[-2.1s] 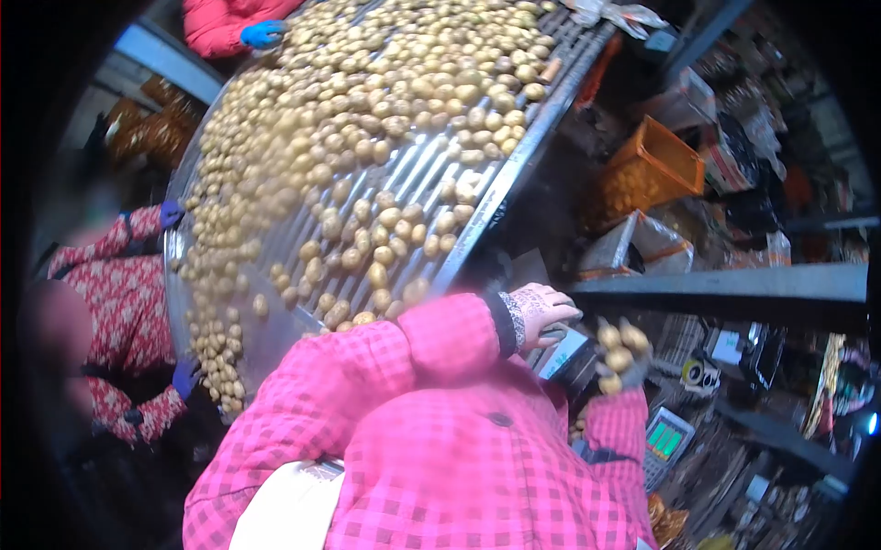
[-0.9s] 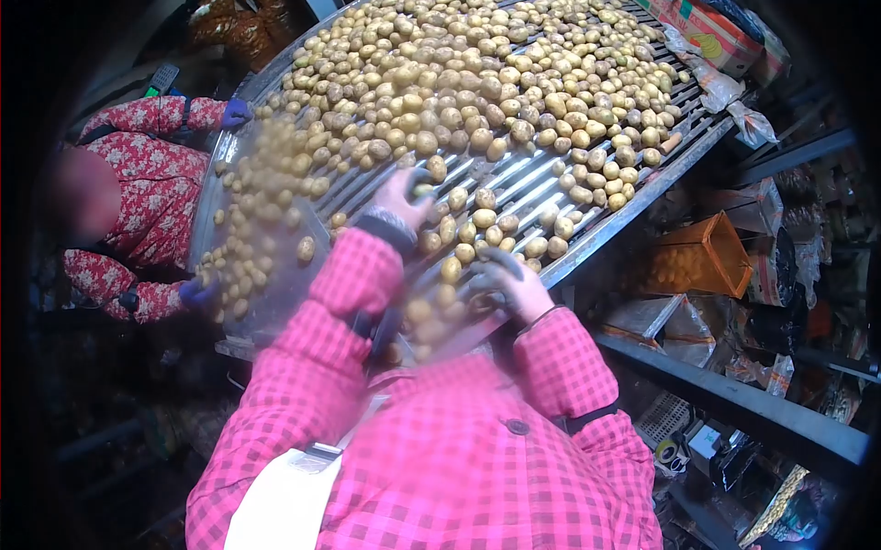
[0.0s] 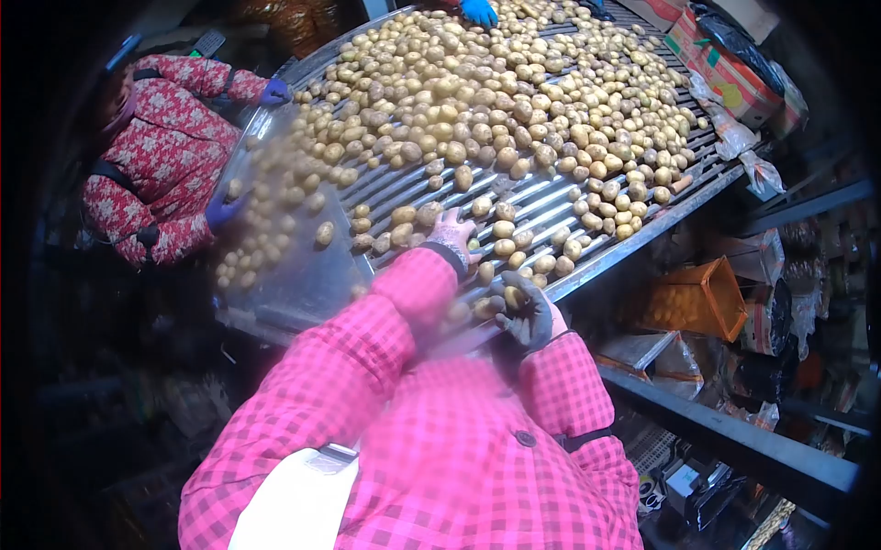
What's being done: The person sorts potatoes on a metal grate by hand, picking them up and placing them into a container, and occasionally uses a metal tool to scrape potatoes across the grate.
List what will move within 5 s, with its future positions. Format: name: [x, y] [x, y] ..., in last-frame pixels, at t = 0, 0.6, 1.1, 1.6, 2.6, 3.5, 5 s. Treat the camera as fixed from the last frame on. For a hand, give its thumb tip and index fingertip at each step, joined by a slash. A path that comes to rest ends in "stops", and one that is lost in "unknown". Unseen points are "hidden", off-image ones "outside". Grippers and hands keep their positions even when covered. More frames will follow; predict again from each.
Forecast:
handful of brownish potatoes: [513, 297] [505, 293] [497, 289] [500, 287] [513, 287] hidden hidden
handful of yellow potatoes: hidden hidden hidden hidden [337, 258] [296, 445] hidden
left hand: [480, 257]/[471, 230] [513, 312]/[518, 275] [370, 235]/[351, 213] [399, 254]/[378, 228] [327, 253]/[329, 243] [271, 457]/[281, 452] [375, 271]/[384, 256]
right hand: [522, 280]/[505, 276] [541, 262]/[502, 243] [532, 261]/[491, 251] [522, 265]/[495, 255] [537, 257]/[501, 251] [289, 351]/[293, 345] [478, 284]/[487, 277]

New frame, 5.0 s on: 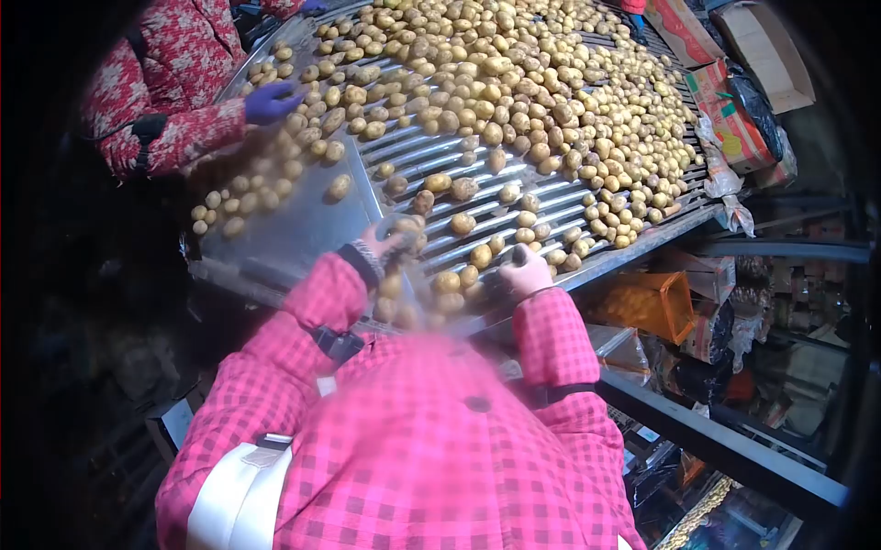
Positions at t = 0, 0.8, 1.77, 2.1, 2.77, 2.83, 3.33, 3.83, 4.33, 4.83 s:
handful of yellow potatoes: hidden hidden [258, 338] [287, 403] hidden hidden hidden hidden hidden hidden
handful of yellow potatoes: hidden hidden hidden hidden hidden hidden [388, 302] [315, 343] hidden hidden
left hand: [413, 240]/[417, 225] [424, 213]/[407, 184] [239, 344]/[247, 328] [265, 419]/[257, 415] [414, 320]/[416, 308] [417, 318]/[417, 308] [396, 318]/[394, 293] [309, 355]/[297, 331] [240, 367]/[231, 367] [387, 233]/[375, 198]
right hand: [497, 265]/[503, 259] [504, 225]/[509, 198] [449, 180]/[441, 177] [300, 302]/[288, 285] [484, 289]/[476, 284] [489, 286]/[481, 279] [385, 266]/[364, 251] [317, 359]/[290, 311] [543, 241]/[553, 221] [518, 256]/[522, 227]

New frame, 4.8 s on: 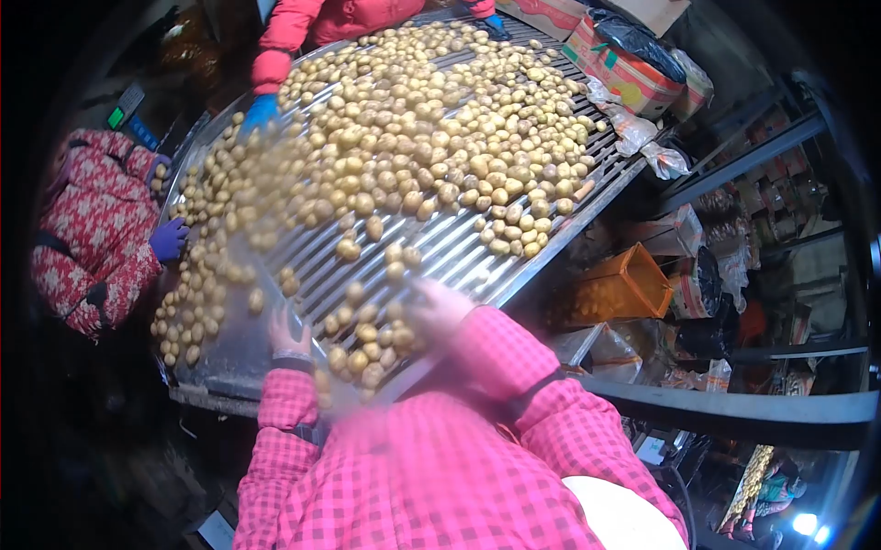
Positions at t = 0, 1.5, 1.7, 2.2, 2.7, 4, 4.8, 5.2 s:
large yellow potato: hidden [490, 254] [471, 273] hidden hidden hidden hidden hidden
left hand: [305, 329]/[284, 302] [333, 320]/[309, 294] [334, 321]/[311, 294] [337, 320]/[314, 297] [368, 323]/[365, 294] [251, 326]/[266, 306] [237, 473]/[228, 478] [394, 337]/[394, 297]
right hand: [408, 314]/[411, 283] [503, 252]/[494, 239] [465, 245]/[463, 245] [419, 249]/[419, 232] [422, 240]/[428, 226] [359, 302]/[346, 272] [422, 248]/[422, 235] [482, 296]/[479, 271]

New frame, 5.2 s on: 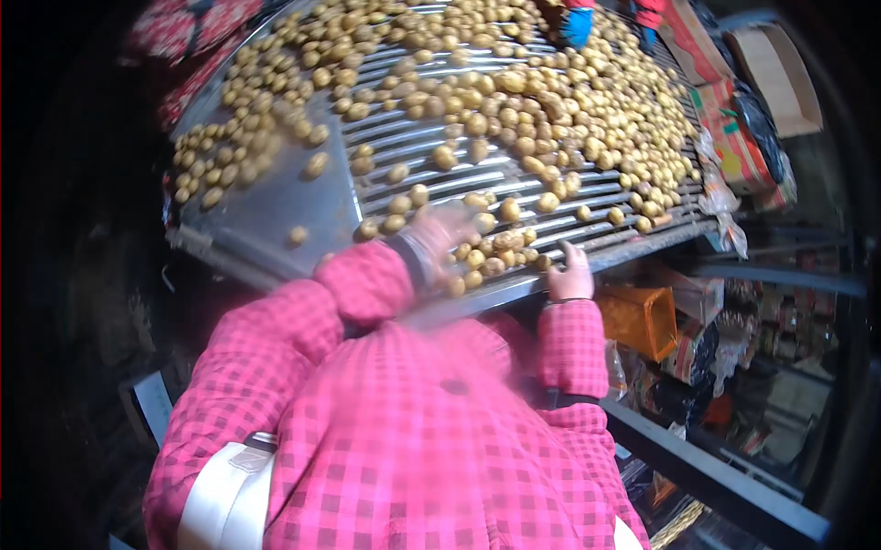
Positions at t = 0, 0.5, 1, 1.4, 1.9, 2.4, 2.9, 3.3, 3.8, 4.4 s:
handful of yellow and brown potatoes: hidden hidden hidden hidden hidden hidden hidden [476, 223] [503, 245] [499, 222]
left hand: [458, 264]/[481, 225] [399, 225]/[407, 188] [383, 215]/[387, 181] [435, 235]/[442, 231] [440, 230]/[450, 233] [326, 198]/[334, 196] [227, 360]/[213, 361] [286, 198]/[290, 185] [421, 232]/[430, 217] [304, 195]/[328, 207]
right hand: [552, 265]/[560, 242] [477, 272]/[471, 253] [527, 248]/[532, 245] [511, 264]/[513, 252] [504, 246]/[506, 237] [469, 186]/[478, 172] [485, 192]/[482, 191] [511, 199]/[471, 201] [517, 261]/[510, 215] [499, 212]/[506, 196]

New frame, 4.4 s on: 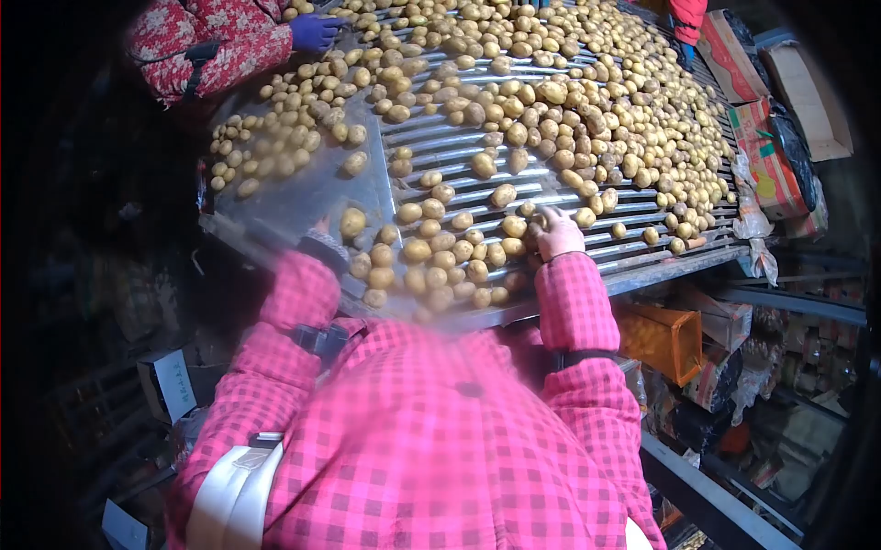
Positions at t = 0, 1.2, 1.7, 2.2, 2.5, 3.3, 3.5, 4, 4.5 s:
handful of yellow and brown potatoes: [534, 234] [535, 234] [539, 255] [590, 425] [516, 499] hidden hidden hidden hidden
left hand: [341, 194]/[364, 207] [488, 179]/[496, 148] [529, 234]/[534, 213] [477, 221]/[490, 198] [481, 221]/[489, 197] [476, 232]/[487, 200] [476, 232]/[485, 201] [476, 230]/[484, 199] [449, 182]/[473, 194]
right hand: [535, 224]/[543, 208] [575, 222]/[539, 204] [571, 242]/[546, 217] [618, 425]/[609, 401] [530, 503]/[527, 488] [607, 251]/[610, 242] [567, 221]/[581, 207] [585, 196]/[592, 193] [540, 83]/[553, 63]

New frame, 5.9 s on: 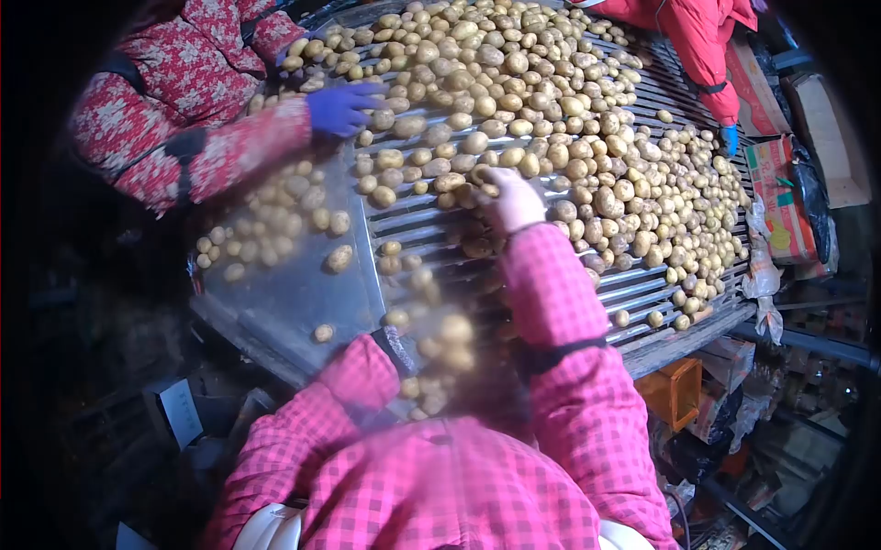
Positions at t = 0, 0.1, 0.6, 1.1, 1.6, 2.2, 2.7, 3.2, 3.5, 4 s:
handful of large yellow potatoes: [449, 341] [448, 345] [452, 355] [453, 356] [492, 371] [580, 448] hidden hidden hidden hidden
handful of small potatoes: [483, 184] [480, 198] [466, 266] [630, 404] hidden hidden hidden hidden hidden hidden
left hand: [447, 320]/[464, 313] [449, 325]/[465, 317] [457, 336]/[471, 326] [446, 344]/[460, 328] [503, 372]/[515, 355] [563, 481]/[601, 464] [556, 321]/[576, 300] [485, 310]/[495, 298] [483, 228]/[490, 199] [470, 249]/[467, 232]
right hand: [484, 188]/[488, 178] [463, 200]/[467, 187] [473, 283]/[462, 253] [638, 418]/[636, 387] [558, 498]/[557, 493] [605, 432]/[591, 407] [523, 505]/[511, 504] [587, 341]/[594, 322] [539, 271]/[540, 247] [545, 183]/[539, 157]

